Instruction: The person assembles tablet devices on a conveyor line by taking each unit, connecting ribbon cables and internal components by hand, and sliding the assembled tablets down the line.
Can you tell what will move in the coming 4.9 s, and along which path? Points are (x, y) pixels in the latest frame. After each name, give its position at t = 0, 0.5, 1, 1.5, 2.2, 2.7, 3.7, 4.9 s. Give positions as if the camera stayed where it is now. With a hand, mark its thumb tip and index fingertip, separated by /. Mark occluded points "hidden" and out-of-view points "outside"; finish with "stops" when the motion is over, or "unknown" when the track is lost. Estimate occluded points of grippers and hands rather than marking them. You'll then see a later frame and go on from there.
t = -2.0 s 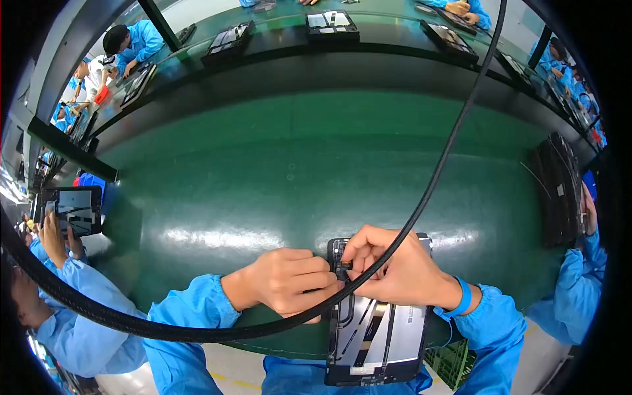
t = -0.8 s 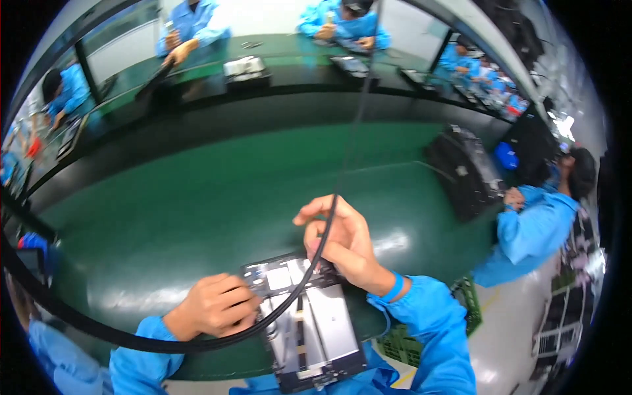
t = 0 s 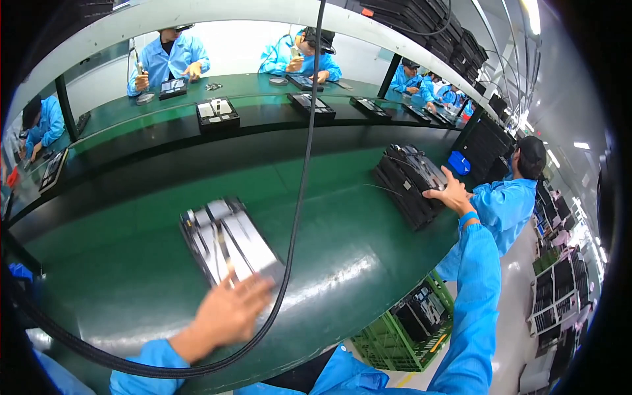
open black tablet assembly: (231, 255) (139, 183) stops
open black tablet assembly: (419, 173) (298, 256) (272, 307) (272, 314) (275, 310) (279, 307) (278, 308) (287, 304)
left hand: (248, 315)/(266, 299) (214, 271)/(209, 244) (226, 287)/(231, 250) (230, 311)/(238, 261) (230, 307)/(246, 259) (231, 309)/(239, 279) (233, 312)/(238, 299) (298, 319)/(307, 296)
right hand: (423, 199)/(441, 171) (312, 305)/(331, 241) (259, 269)/(252, 248) (254, 281)/(255, 264) (268, 287)/(275, 280) (282, 288)/(289, 282) (281, 291)/(288, 286) (308, 274)/(315, 269)

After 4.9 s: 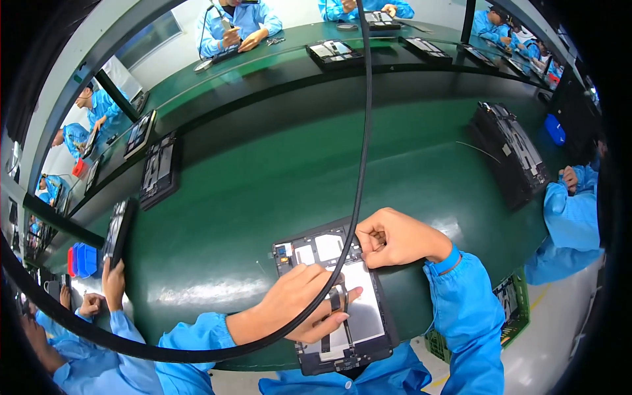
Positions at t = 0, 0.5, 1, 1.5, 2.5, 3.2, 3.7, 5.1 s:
left hand: (338, 318)/(356, 293) (341, 316)/(354, 283) (356, 319)/(349, 288) (354, 310)/(353, 283) (357, 313)/(340, 294) (293, 275)/(284, 267) (276, 304)/(273, 300) (289, 349)/(294, 343)
right hand: (365, 263)/(375, 257) (368, 267)/(379, 258) (354, 256)/(357, 252) (342, 255)/(340, 249) (359, 266)/(341, 243) (363, 262)/(346, 240) (365, 259)/(349, 237) (305, 320)/(298, 316)

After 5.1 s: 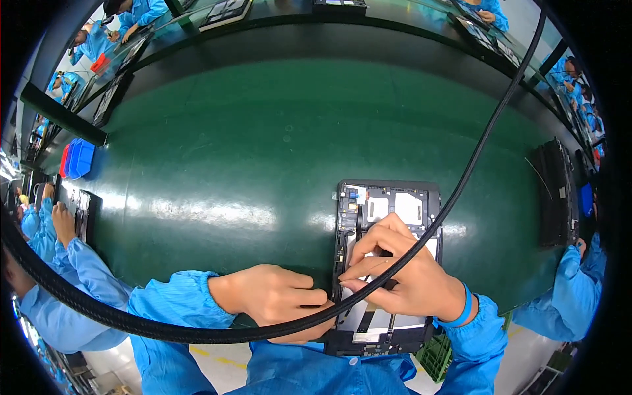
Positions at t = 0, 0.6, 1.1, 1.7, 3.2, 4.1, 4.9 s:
open black tablet assembly: (385, 267) (385, 270) (378, 272) (396, 273) (381, 268) (382, 279) (378, 286)
left hand: (317, 317)/(326, 311) (325, 317)/(319, 297) (328, 305)/(320, 283) (326, 301)/(322, 284) (323, 269)/(331, 240) (324, 282)/(331, 250) (327, 256)/(331, 233)
right hand: (350, 287)/(346, 281) (346, 278)/(342, 271) (350, 277)/(345, 268) (345, 250)/(343, 242) (348, 232)/(361, 228) (346, 228)/(355, 225) (346, 229)/(356, 226)

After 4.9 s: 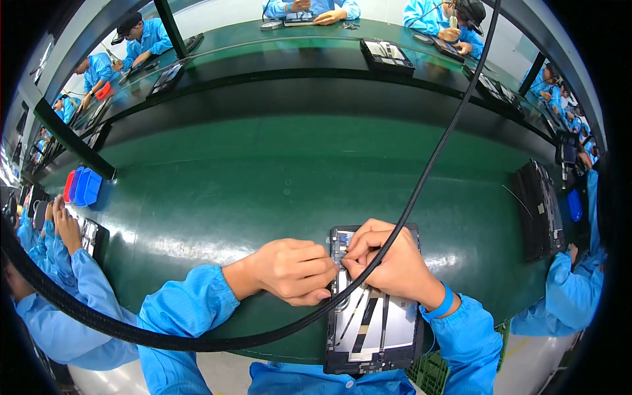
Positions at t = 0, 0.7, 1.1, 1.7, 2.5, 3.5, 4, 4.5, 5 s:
open black tablet assembly: (374, 299) (383, 307) (401, 324) (390, 333) (300, 102) (270, 106) stops
open black tablet assembly: (545, 207) (545, 207) (545, 207) (545, 207) (425, 233) (361, 315) (367, 315) (376, 312) (388, 309)
left hand: (329, 289)/(332, 270) (323, 278)/(333, 268) (317, 270)/(328, 264) (324, 334)/(349, 318) (278, 146)/(287, 140) (316, 280)/(354, 234) (324, 289)/(364, 240) (333, 284)/(380, 233) (343, 289)/(367, 267)
right hand: (344, 266)/(352, 263) (356, 253)/(344, 221) (424, 234)/(424, 214) (522, 231)/(552, 205) (419, 289)/(472, 231) (382, 262)/(368, 228) (374, 262)/(378, 253) (392, 280)/(396, 274) (403, 281)/(407, 275)

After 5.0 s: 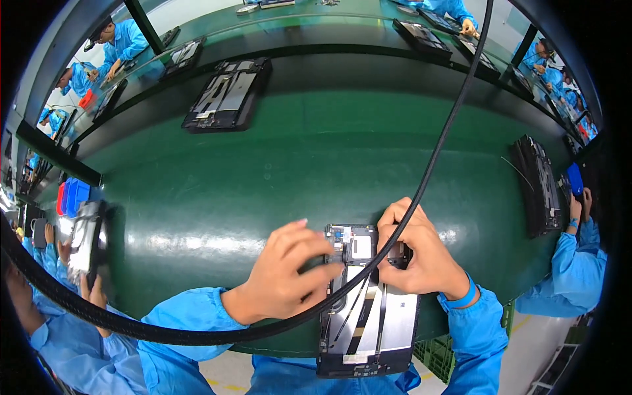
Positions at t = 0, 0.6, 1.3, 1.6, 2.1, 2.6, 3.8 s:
left hand: (318, 279)/(341, 255) (336, 314)/(374, 314) (302, 291)/(327, 277) (307, 291)/(330, 275) (318, 297)/(331, 271) (322, 287)/(340, 272) (358, 314)/(378, 303)
right hand: (384, 268)/(388, 262) (388, 262)/(394, 256) (382, 271)/(387, 265) (384, 276)/(389, 270) (386, 279)/(388, 272) (404, 270)/(409, 266) (405, 272)/(413, 266)

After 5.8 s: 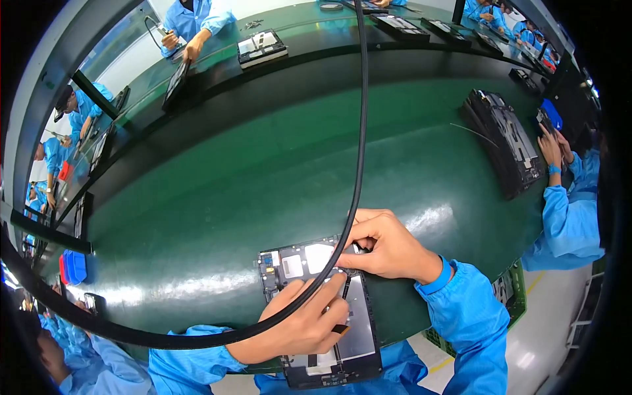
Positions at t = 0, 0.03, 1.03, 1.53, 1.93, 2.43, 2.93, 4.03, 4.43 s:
left hand: (333, 322)/(333, 307) (333, 322)/(333, 307) (335, 313)/(323, 310) (341, 325)/(328, 318) (291, 345)/(299, 333) (282, 358)/(281, 347) (284, 360)/(277, 354) (281, 343)/(280, 337) (280, 355)/(286, 346)
right hand: (334, 264)/(334, 255) (334, 264)/(334, 255) (356, 277)/(326, 244) (358, 279)/(340, 247) (359, 278)/(343, 251) (314, 328)/(305, 320) (319, 338)/(312, 330) (302, 315)/(294, 310) (300, 312)/(295, 306)

